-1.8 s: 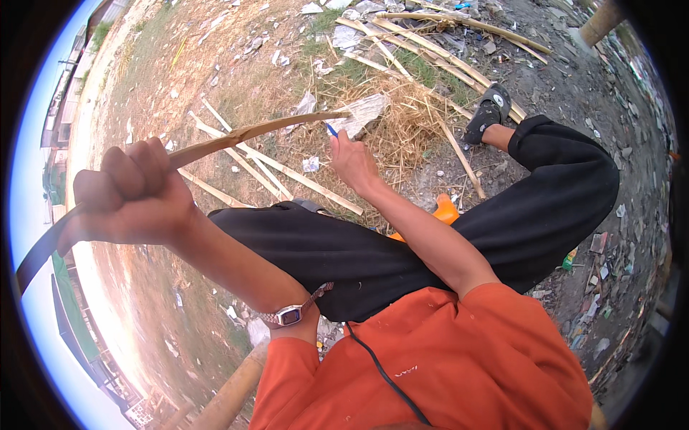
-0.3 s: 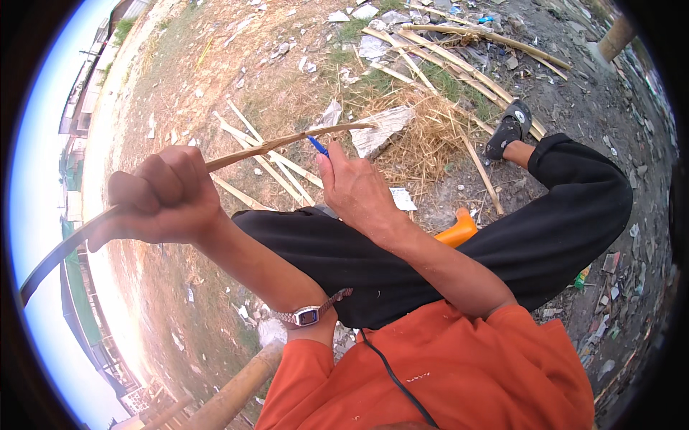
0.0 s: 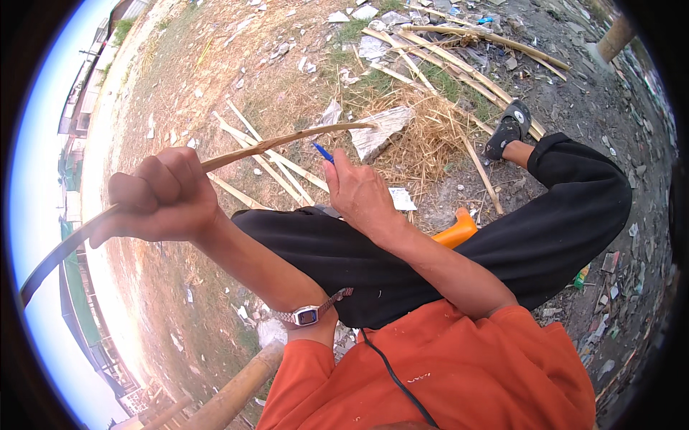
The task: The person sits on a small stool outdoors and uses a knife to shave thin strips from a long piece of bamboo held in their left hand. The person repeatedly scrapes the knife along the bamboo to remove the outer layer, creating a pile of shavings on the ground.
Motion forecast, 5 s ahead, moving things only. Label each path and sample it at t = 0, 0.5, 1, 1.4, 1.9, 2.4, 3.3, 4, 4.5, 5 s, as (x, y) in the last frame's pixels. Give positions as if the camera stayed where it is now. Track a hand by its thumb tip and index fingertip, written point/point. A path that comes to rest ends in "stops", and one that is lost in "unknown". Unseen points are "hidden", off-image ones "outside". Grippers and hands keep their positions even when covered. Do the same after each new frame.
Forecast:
long split bamboo strip: (259, 148) (264, 145) (264, 143) (266, 143) (270, 145) (284, 134) (296, 120) (286, 132) stops
blue utility knife: (328, 157) (327, 161) (332, 155) (334, 151) (390, 168) (340, 152) (320, 154) (351, 162) (310, 153) (354, 164)
left hand: (95, 246)/(145, 207) (92, 245)/(147, 199) (86, 233)/(142, 189) (83, 236)/(143, 195) (87, 220)/(151, 188) (92, 238)/(156, 188) (85, 229)/(167, 176) (85, 231)/(157, 184) (85, 231)/(161, 183) (88, 235)/(161, 194)
right hand: (326, 169)/(339, 172) (326, 172)/(338, 173) (333, 164)/(344, 166) (335, 160)/(346, 164) (389, 172)/(395, 174) (342, 161)/(355, 166) (320, 166)/(332, 168) (346, 165)/(355, 170) (314, 166)/(326, 169) (351, 172)/(361, 173)

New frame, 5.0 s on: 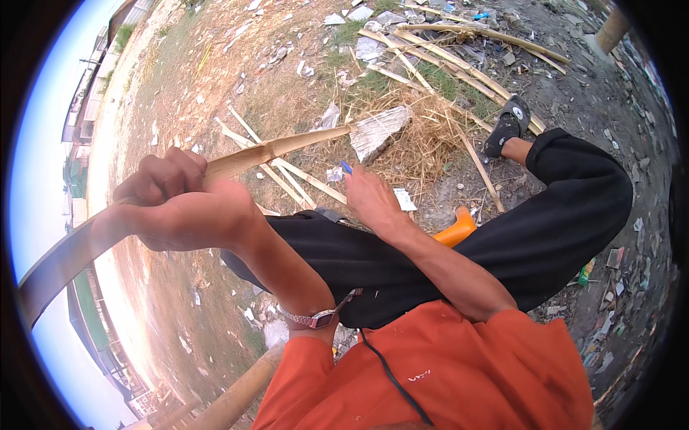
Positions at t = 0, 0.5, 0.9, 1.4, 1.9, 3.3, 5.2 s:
long split bamboo strip: (268, 150) (271, 144) (263, 149) (242, 161) (253, 141) (245, 135) (258, 132)
blue utility knife: (348, 169) (319, 156) (333, 152) (415, 167) (341, 143) (358, 133) (386, 157)
left hand: (96, 250)/(158, 211) (92, 248)/(149, 204) (89, 246)/(148, 204) (90, 256)/(145, 231) (82, 225)/(146, 210) (94, 230)/(152, 196) (116, 147)/(94, 143)
right hand: (345, 177)/(355, 178) (323, 168)/(334, 173) (335, 159)/(345, 160) (415, 173)/(419, 173) (344, 148)/(352, 150) (367, 145)/(370, 140) (384, 162)/(389, 164)

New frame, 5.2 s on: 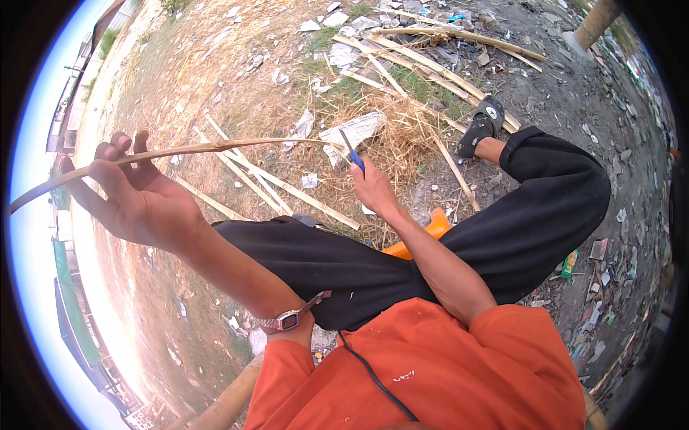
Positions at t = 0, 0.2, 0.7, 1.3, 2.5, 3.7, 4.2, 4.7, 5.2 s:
long split bamboo strip: (224, 145) (227, 146) (230, 142) (217, 152) (207, 151) (207, 152) (216, 153) (227, 151) (219, 149)
blue utility knife: (357, 161) (345, 153) (336, 150) (334, 141) (308, 152) (337, 139) (330, 141) (406, 170) (369, 148)
left hand: (96, 164)/(77, 160) (105, 154)/(98, 152) (104, 178)/(112, 152) (98, 156)/(111, 150) (86, 162)/(98, 145) (94, 166)/(102, 151) (100, 159)/(111, 131) (112, 178)/(125, 156) (95, 187)/(94, 179)
right hand: (355, 166)/(360, 168) (346, 163)/(352, 162) (349, 160)/(348, 156) (344, 151)/(345, 149) (312, 162)/(319, 161) (348, 148)/(349, 138) (336, 153)/(339, 146) (406, 179)/(412, 180) (373, 155)/(378, 160)

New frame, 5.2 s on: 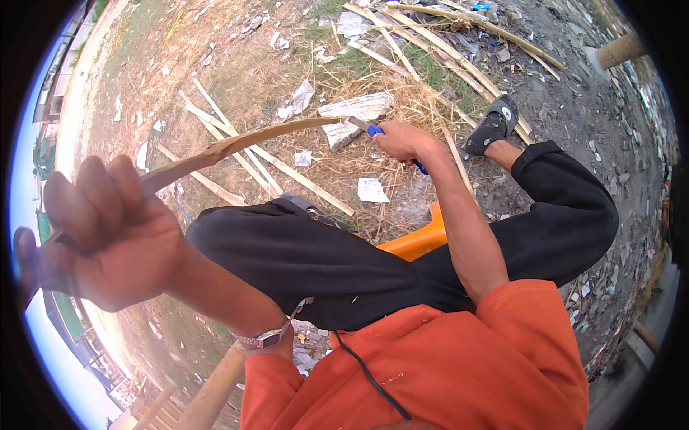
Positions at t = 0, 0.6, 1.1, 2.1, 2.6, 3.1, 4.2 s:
long split bamboo strip: (219, 152) (248, 148) (263, 159) (271, 195) (287, 200) (297, 210) (237, 189)
blue utility knife: (383, 135) (345, 128) (360, 123) (324, 165) (321, 168) (312, 165) (411, 192)
left hand: (48, 234)/(44, 227) (47, 254)/(69, 257) (50, 281)/(67, 227) (75, 318)/(78, 265) (79, 329)/(83, 265) (88, 340)/(96, 275) (42, 280)/(50, 213)
right hand: (387, 144)/(390, 149) (359, 142)/(358, 137) (360, 125)/(363, 129) (327, 180)/(338, 178) (324, 184)/(333, 182) (322, 185)/(331, 181) (397, 121)/(392, 105)

